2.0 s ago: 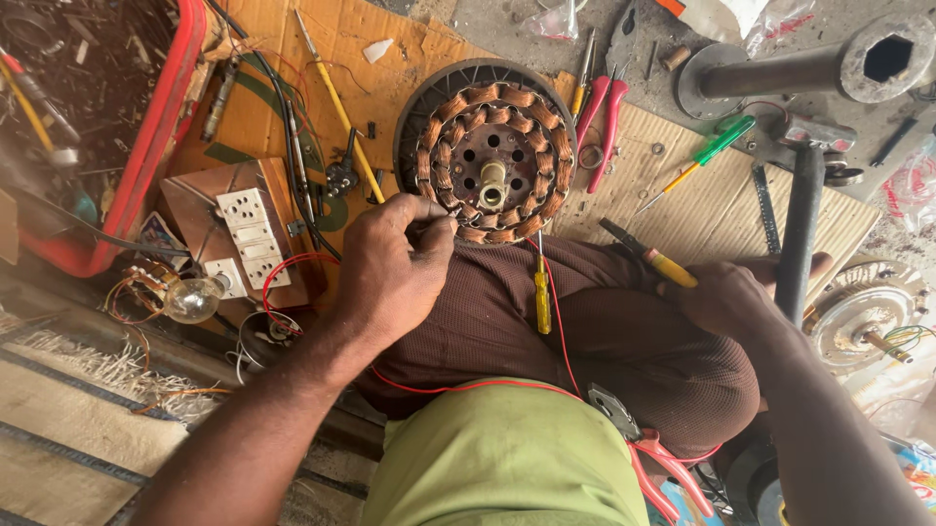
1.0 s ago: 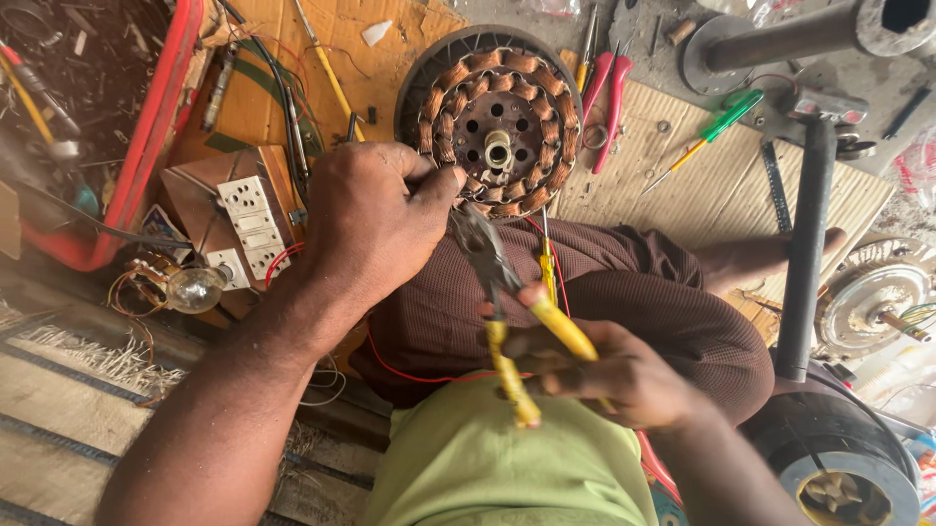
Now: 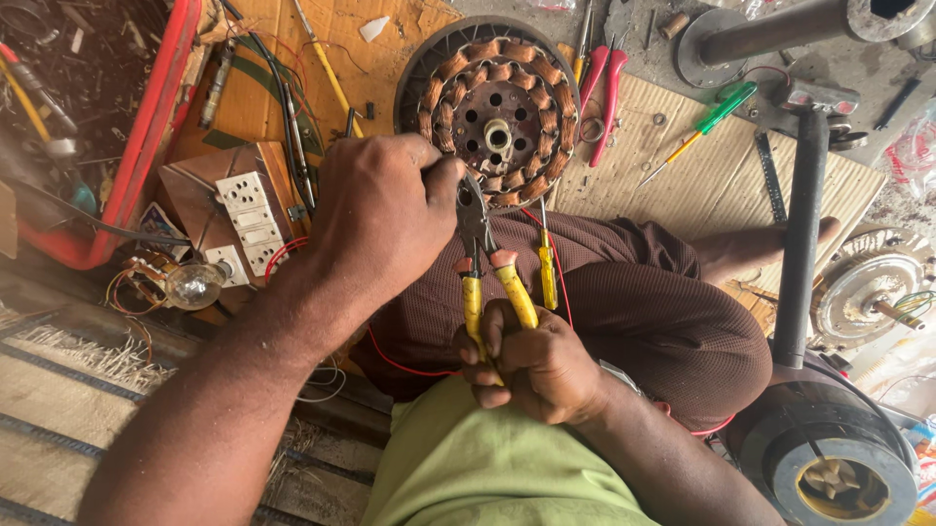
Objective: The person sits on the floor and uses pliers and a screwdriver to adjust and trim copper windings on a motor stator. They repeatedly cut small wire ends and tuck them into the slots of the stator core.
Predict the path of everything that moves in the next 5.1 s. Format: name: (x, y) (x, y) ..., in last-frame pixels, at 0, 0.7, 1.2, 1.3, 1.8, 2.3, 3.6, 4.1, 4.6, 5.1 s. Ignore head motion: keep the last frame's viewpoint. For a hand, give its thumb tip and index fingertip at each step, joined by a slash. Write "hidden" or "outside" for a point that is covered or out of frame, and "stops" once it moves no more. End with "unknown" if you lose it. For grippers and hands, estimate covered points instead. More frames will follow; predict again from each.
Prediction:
yellow-handled pliers: (487, 272) (480, 272) (468, 280) (463, 284) (559, 309) (605, 295) (510, 275) (506, 275) (496, 254) (496, 253)
left hand: (457, 160)/(433, 191) (442, 163)/(426, 188) (441, 173)/(430, 189) (438, 170)/(432, 178) (350, 135)/(336, 139) (414, 197)/(397, 166) (450, 210)/(456, 202) (443, 206)/(451, 194) (442, 215)/(442, 209) (440, 207)/(443, 206)
right hand: (499, 364)/(492, 332) (501, 370)/(477, 336) (483, 379)/(469, 348) (493, 392)/(452, 352) (598, 415)/(558, 381) (614, 391)/(592, 369) (534, 360)/(508, 346) (532, 360)/(511, 351) (542, 337)/(490, 288) (524, 337)/(491, 283)

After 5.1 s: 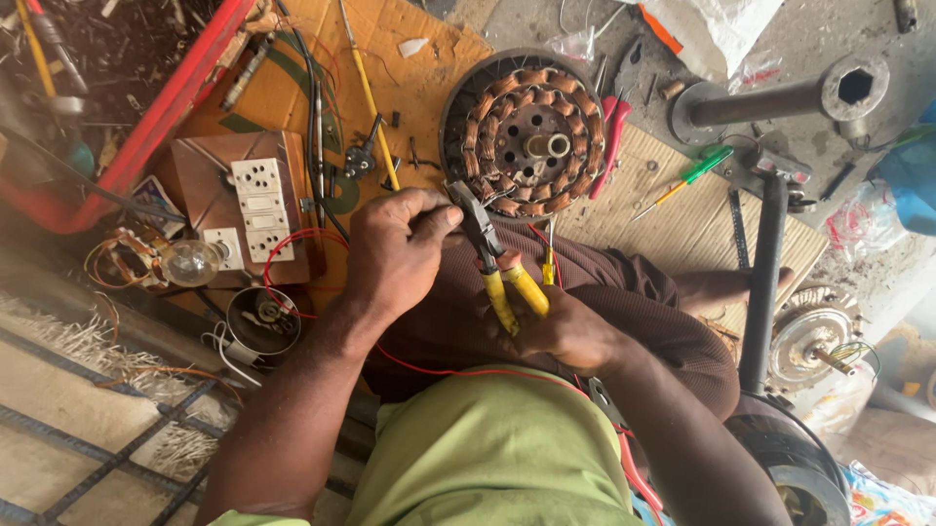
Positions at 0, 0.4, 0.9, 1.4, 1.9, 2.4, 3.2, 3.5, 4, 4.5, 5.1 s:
yellow-handled pliers: (499, 266) (505, 261) (513, 281) (546, 310) (539, 310) (540, 297) stops
left hand: (457, 214)/(459, 213) (463, 210)/(459, 211) (422, 224)/(414, 195) (495, 201)/(482, 183) (481, 204)/(469, 200) (483, 204)/(485, 184) (462, 200)/(468, 201) (428, 208)/(420, 175) (482, 211)/(486, 202) (480, 220)/(483, 207) (485, 221)/(491, 207)
right hand: (516, 349)/(488, 295) (505, 306)/(493, 295) (544, 333)/(527, 295) (574, 353)/(547, 296) (566, 353)/(547, 300) (545, 238)/(547, 219) (499, 203)/(499, 189) (500, 199)/(498, 183) (526, 210)/(528, 182) (509, 227)/(505, 211) (511, 217)/(506, 210)

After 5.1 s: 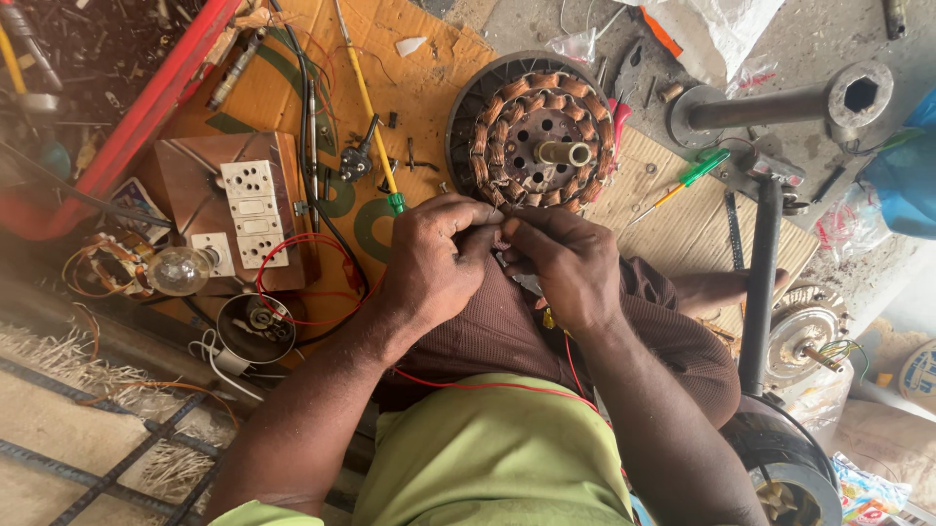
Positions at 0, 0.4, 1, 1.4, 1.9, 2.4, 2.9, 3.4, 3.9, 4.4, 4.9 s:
left hand: (489, 226)/(495, 212) (484, 221)/(487, 213) (513, 213)/(511, 221) (508, 218)/(515, 230) (511, 221)/(510, 229) (507, 224)/(512, 227) (503, 235)/(511, 230) (504, 233)/(512, 226) (512, 228)/(508, 231) (509, 234)/(505, 235) (509, 242)/(507, 240)
right hand: (515, 221)/(508, 214) (535, 228)/(532, 220) (547, 230)/(542, 220) (553, 214)/(531, 223) (541, 232)/(530, 223) (536, 227)/(521, 225) (530, 238)/(525, 227) (538, 231)/(524, 229) (532, 241)/(525, 225) (536, 244)/(526, 227) (538, 242)/(528, 236)

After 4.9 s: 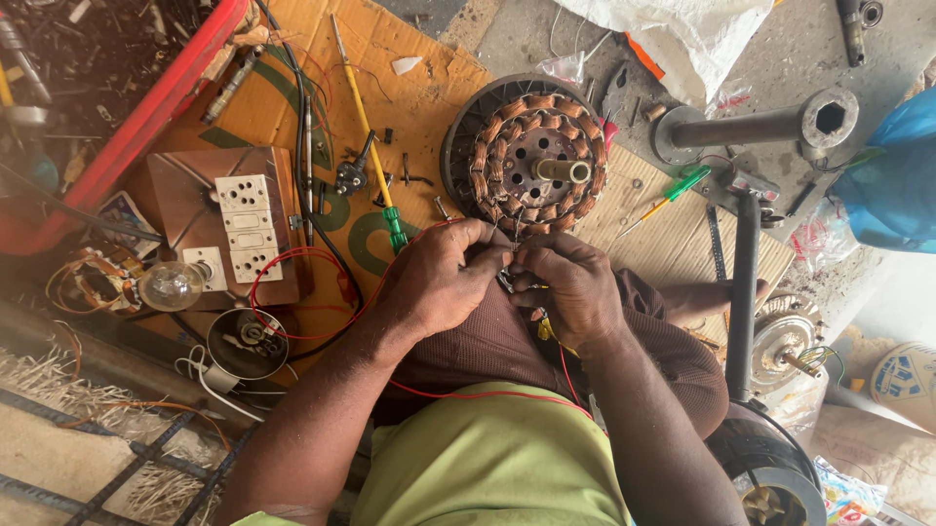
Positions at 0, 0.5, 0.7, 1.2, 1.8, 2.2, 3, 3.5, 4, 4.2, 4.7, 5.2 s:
left hand: (505, 255)/(502, 253) (503, 254)/(498, 252) (505, 253)/(500, 252) (506, 245)/(501, 262) (502, 242)/(492, 265) (505, 241)/(483, 257) (508, 238)/(488, 269) (502, 239)/(484, 266) (496, 257)/(495, 254) stops
right hand: (531, 255)/(521, 249) (528, 263)/(523, 252) (532, 263)/(524, 251) (529, 251)/(515, 248) (529, 257)/(516, 261) (523, 272)/(514, 262) (530, 267)/(520, 263) (518, 260)/(505, 258) (520, 267)/(507, 261) (519, 269)/(504, 261) (514, 276)/(505, 263) (508, 279)/(506, 266)

